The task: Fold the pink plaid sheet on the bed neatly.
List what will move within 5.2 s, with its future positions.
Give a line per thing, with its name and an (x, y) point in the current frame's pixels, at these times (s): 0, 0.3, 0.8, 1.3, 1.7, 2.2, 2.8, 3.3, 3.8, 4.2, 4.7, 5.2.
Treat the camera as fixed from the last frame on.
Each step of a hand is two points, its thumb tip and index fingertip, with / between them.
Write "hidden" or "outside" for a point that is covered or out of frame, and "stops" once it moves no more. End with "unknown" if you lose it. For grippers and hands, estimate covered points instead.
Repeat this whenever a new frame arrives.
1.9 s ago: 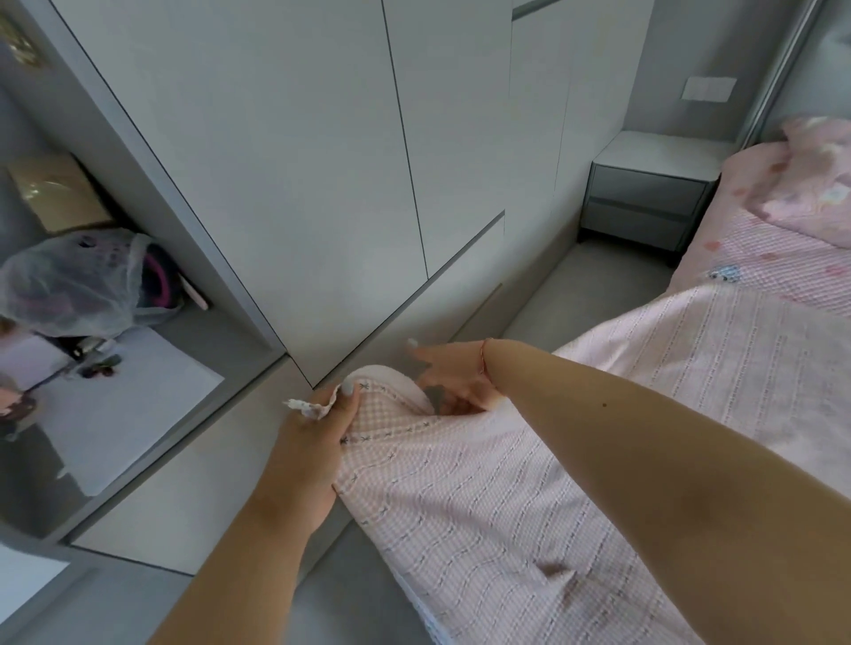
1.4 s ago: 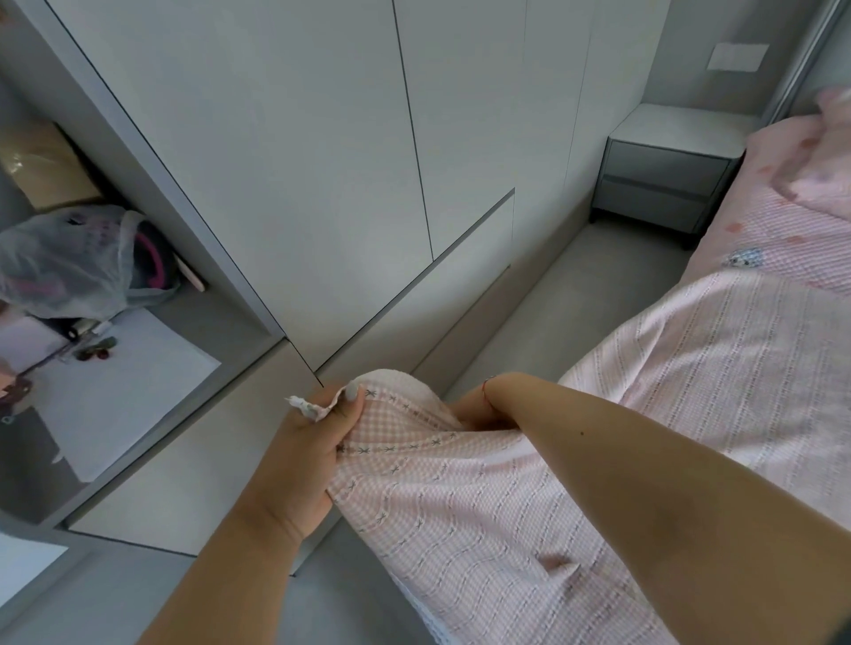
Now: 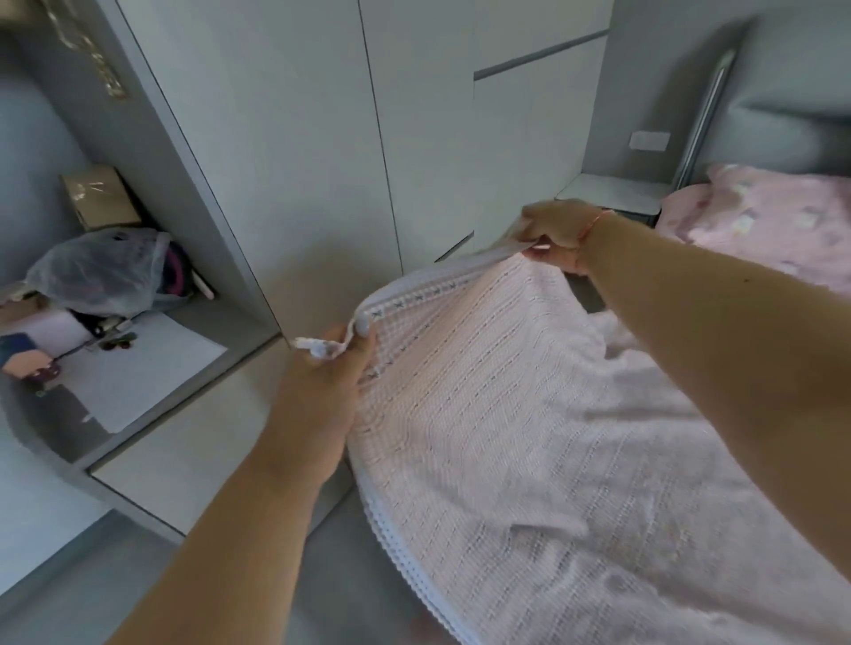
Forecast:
pink plaid sheet: (598, 459) (758, 524) outside outside outside outside outside outside stops
left hand: (375, 307)/(395, 340) (682, 439)/(625, 484) unknown
right hand: (520, 238)/(521, 218) (747, 240)/(759, 225) outside outside outside unknown

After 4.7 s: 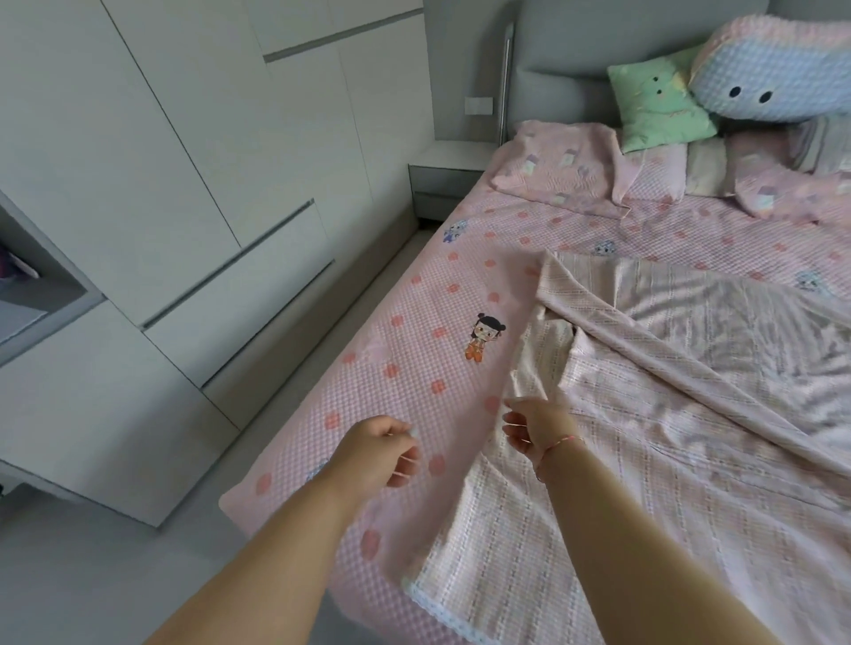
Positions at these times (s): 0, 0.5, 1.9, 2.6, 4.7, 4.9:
left hand: (411, 433)/(417, 441) (337, 335)/(343, 342) (417, 261)/(414, 266) (478, 319)/(471, 326) (486, 317)/(469, 320) (495, 293)/(480, 297)
right hand: (508, 407)/(505, 408) (435, 329)/(434, 330) (434, 350)/(433, 344) (437, 444)/(436, 436) (459, 442)/(457, 453) (488, 385)/(482, 392)

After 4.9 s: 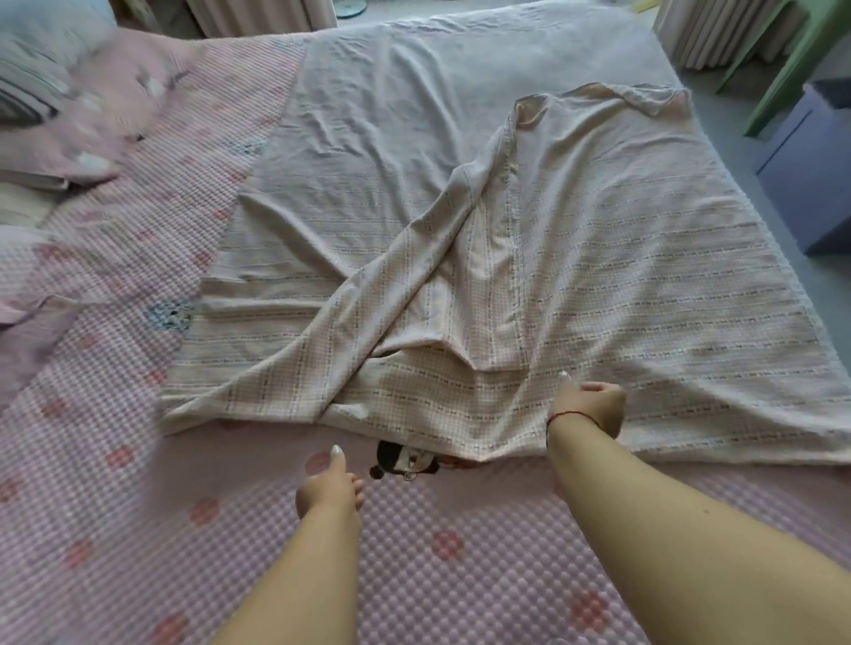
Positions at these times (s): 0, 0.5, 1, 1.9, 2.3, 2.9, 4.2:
pink plaid sheet: (485, 246) (485, 246) (453, 251) (429, 268) (440, 280) (421, 319) (374, 323)
left hand: (333, 448)/(352, 475) (214, 427)/(178, 405) (181, 422)/(184, 419) (151, 408)/(137, 414) (243, 457)/(243, 449) (229, 540)/(245, 535) (241, 403)/(240, 374)
right hand: (573, 378)/(581, 386) (360, 384)/(358, 410) (277, 328)/(308, 341) (232, 348)/(247, 345) (335, 415)/(339, 424) (371, 550)/(382, 571) (257, 376)/(268, 369)

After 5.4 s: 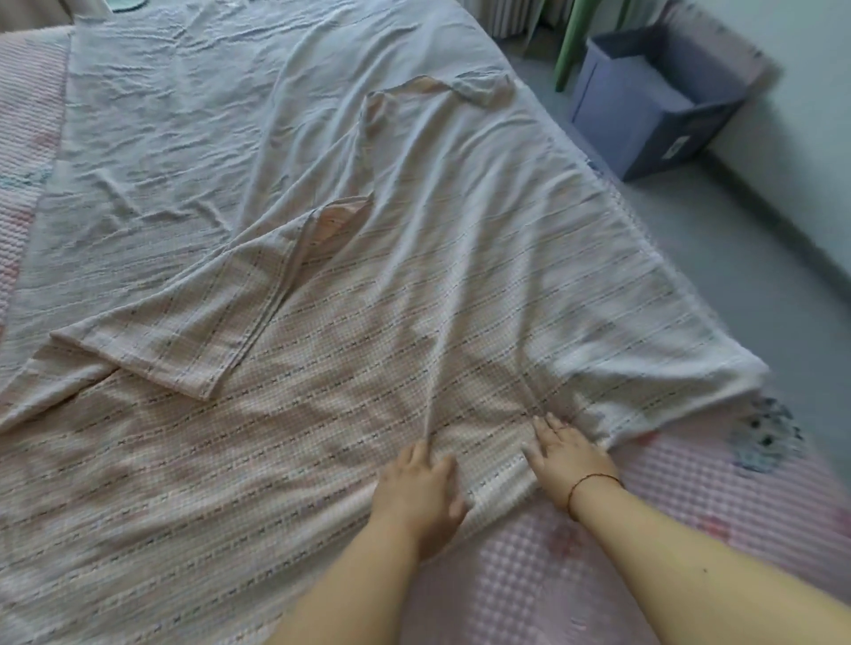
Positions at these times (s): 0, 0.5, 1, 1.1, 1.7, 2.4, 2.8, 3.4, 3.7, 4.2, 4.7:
pink plaid sheet: (319, 293) (395, 282) (417, 316) (417, 316) (430, 300) (306, 274) stops
left hand: (470, 495)/(452, 452) (517, 474)/(519, 475) (568, 529)/(567, 533) (576, 474)/(563, 467) (606, 429)/(572, 385) (569, 482)/(521, 433) (592, 491)/(534, 472) (714, 287)/(672, 337) (833, 184)/(813, 232) outside outside
right hand: (523, 438)/(536, 412) (608, 424)/(587, 419) (605, 444)/(632, 450) (611, 379)/(629, 386) (656, 312)/(679, 309) (592, 434)/(597, 379) (650, 455)/(653, 425) (801, 225)/(751, 267) outside outside outside

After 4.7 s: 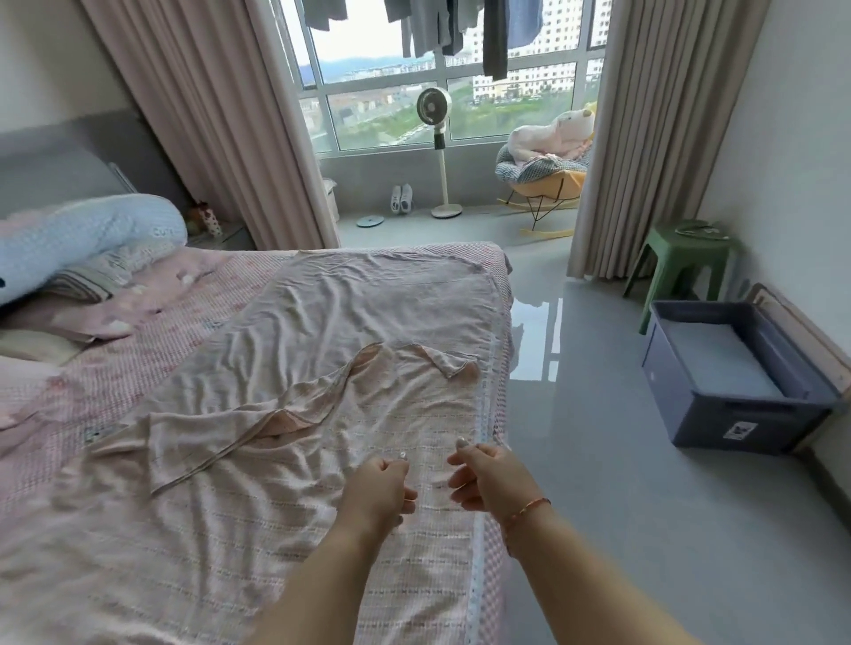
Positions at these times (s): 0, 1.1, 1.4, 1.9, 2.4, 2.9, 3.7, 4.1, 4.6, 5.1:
pink plaid sheet: (299, 432) (299, 432) (299, 432) (299, 432) (357, 406) (365, 400) (378, 365) (350, 389) (354, 404) (354, 404)
left hand: (400, 460)/(407, 474) (432, 334)/(439, 336) (399, 341)/(403, 342) (364, 354)/(364, 359) (334, 357)/(335, 364) (330, 306)/(329, 317) (371, 237)/(373, 246) (382, 276)/(377, 285) (369, 354)/(370, 366) (364, 427)/(355, 447)
right hand: (454, 442)/(446, 467) (482, 308)/(485, 315) (444, 323)/(454, 320) (414, 345)/(431, 346) (426, 357)/(430, 357) (431, 315)/(431, 317) (454, 264)/(452, 265) (450, 278)/(453, 280) (411, 305)/(406, 300) (393, 361)/(380, 359)

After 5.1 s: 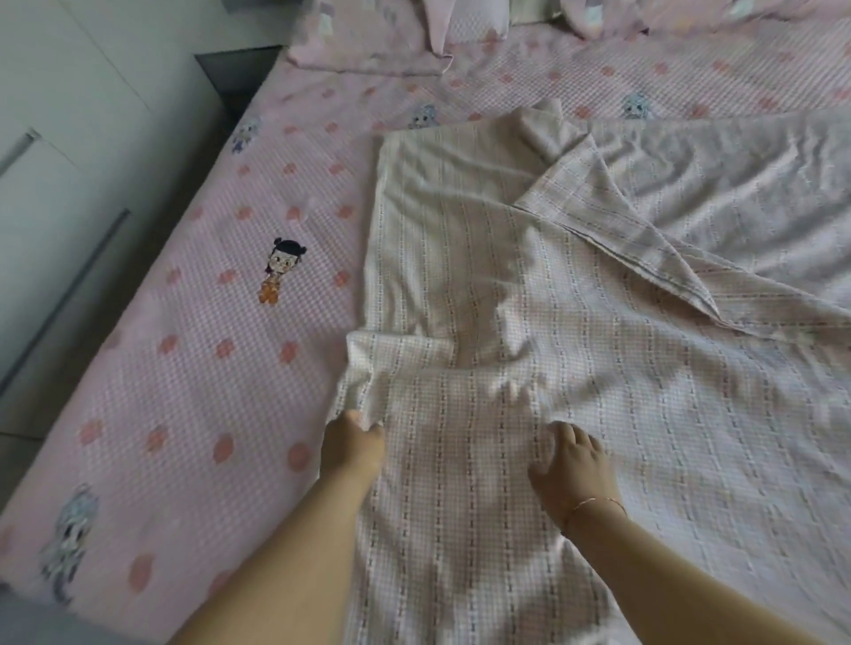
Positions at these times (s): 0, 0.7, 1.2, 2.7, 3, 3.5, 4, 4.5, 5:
pink plaid sheet: (585, 359) (585, 359) (585, 359) (524, 369) (482, 364) (436, 360) (399, 365) (355, 374) (338, 388)
left hand: (374, 421)/(355, 412) (328, 421)/(320, 418) (349, 375)/(360, 391) (276, 369)/(292, 367) (225, 339)/(233, 344) (193, 339)/(225, 362) (219, 450)/(233, 454) (139, 511)/(164, 519) (147, 508)/(154, 518)
right hand: (536, 449)/(550, 414) (505, 443)/(512, 422) (408, 426)/(414, 419) (413, 407)/(443, 386) (427, 401)/(454, 387) (435, 387)/(474, 381) (292, 410)/(328, 391) (288, 428)/(315, 409) (295, 437)/(320, 412)

